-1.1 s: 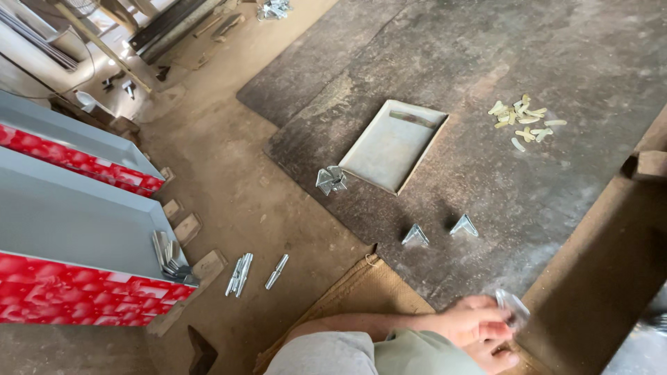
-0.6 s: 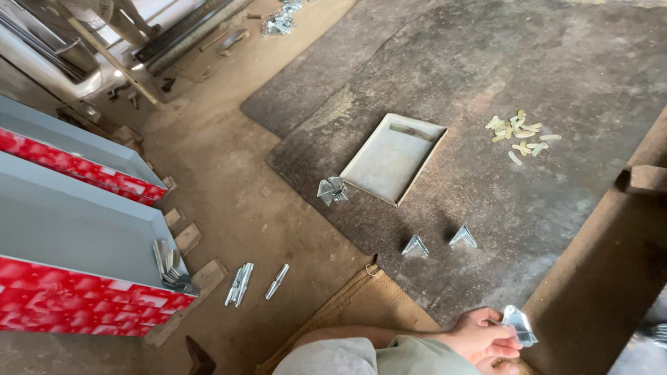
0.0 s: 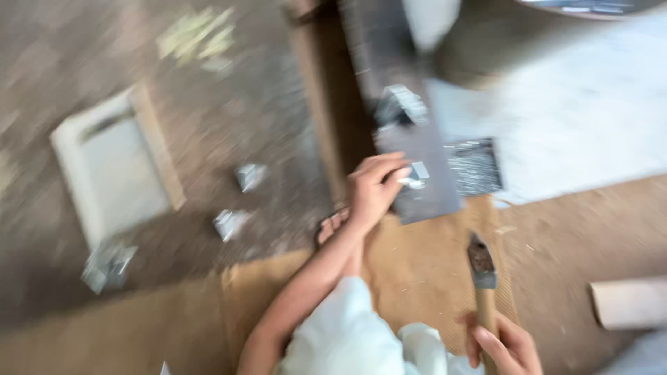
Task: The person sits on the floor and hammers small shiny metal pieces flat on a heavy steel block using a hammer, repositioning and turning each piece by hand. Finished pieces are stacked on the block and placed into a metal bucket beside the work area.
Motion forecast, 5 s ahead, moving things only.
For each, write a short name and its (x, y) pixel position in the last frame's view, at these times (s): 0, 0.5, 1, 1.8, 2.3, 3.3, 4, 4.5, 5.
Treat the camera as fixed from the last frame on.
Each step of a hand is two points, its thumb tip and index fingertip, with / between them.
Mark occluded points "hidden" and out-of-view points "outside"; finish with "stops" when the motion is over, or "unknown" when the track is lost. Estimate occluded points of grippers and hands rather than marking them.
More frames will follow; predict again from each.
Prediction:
wooden-handled hammer: (484, 286) (469, 242) (457, 227) (443, 313) (441, 318) (441, 318) (441, 318) (456, 311) (503, 273)
shiny metal corner bracket: (413, 175) (420, 190) (420, 193) (319, 206) (252, 172) (255, 176) stops
shiny metal corner bracket: hidden hidden hidden hidden hidden (405, 147) (410, 160) (428, 193) (427, 194)
left hand: (404, 174)/(404, 167) (413, 185)/(414, 180) (416, 187)/(418, 182) (308, 210)/(306, 195) (250, 171)/(223, 168) (388, 147)/(384, 144) (401, 155)/(407, 145) (424, 185)/(427, 178) (418, 188)/(425, 179)
right hand: (469, 306)/(461, 305) (479, 290)/(472, 299) (463, 267)/(467, 282) (460, 337)/(469, 344) (468, 175)/(464, 166) (465, 206)/(463, 203) (457, 246)/(455, 244) (467, 363)/(464, 363) (500, 308)/(496, 317)

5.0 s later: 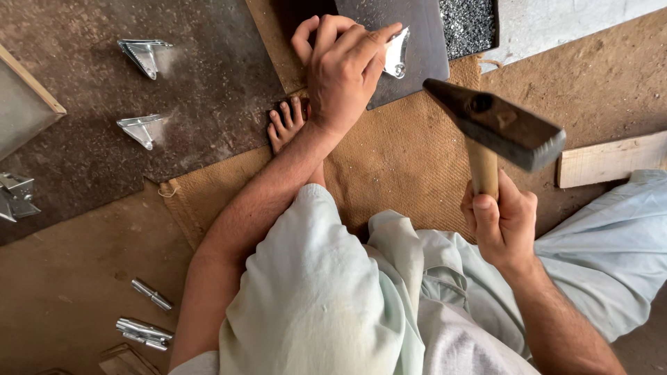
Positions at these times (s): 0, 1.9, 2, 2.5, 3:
wooden-handled hammer: (485, 151) hidden hidden (411, 190) (430, 173)
shiny metal corner bracket: (395, 53) (315, 60) (315, 50) (377, 7) (390, 56)
left hand: (383, 45)/(393, 29) (304, 60)/(303, 51) (305, 53)/(302, 44) (359, 9)/(363, 4) (385, 44)/(391, 30)
right hand: (479, 193)/(470, 201) (363, 67)/(374, 65) (367, 63)/(377, 59) (397, 100)/(409, 70) (433, 197)/(424, 196)

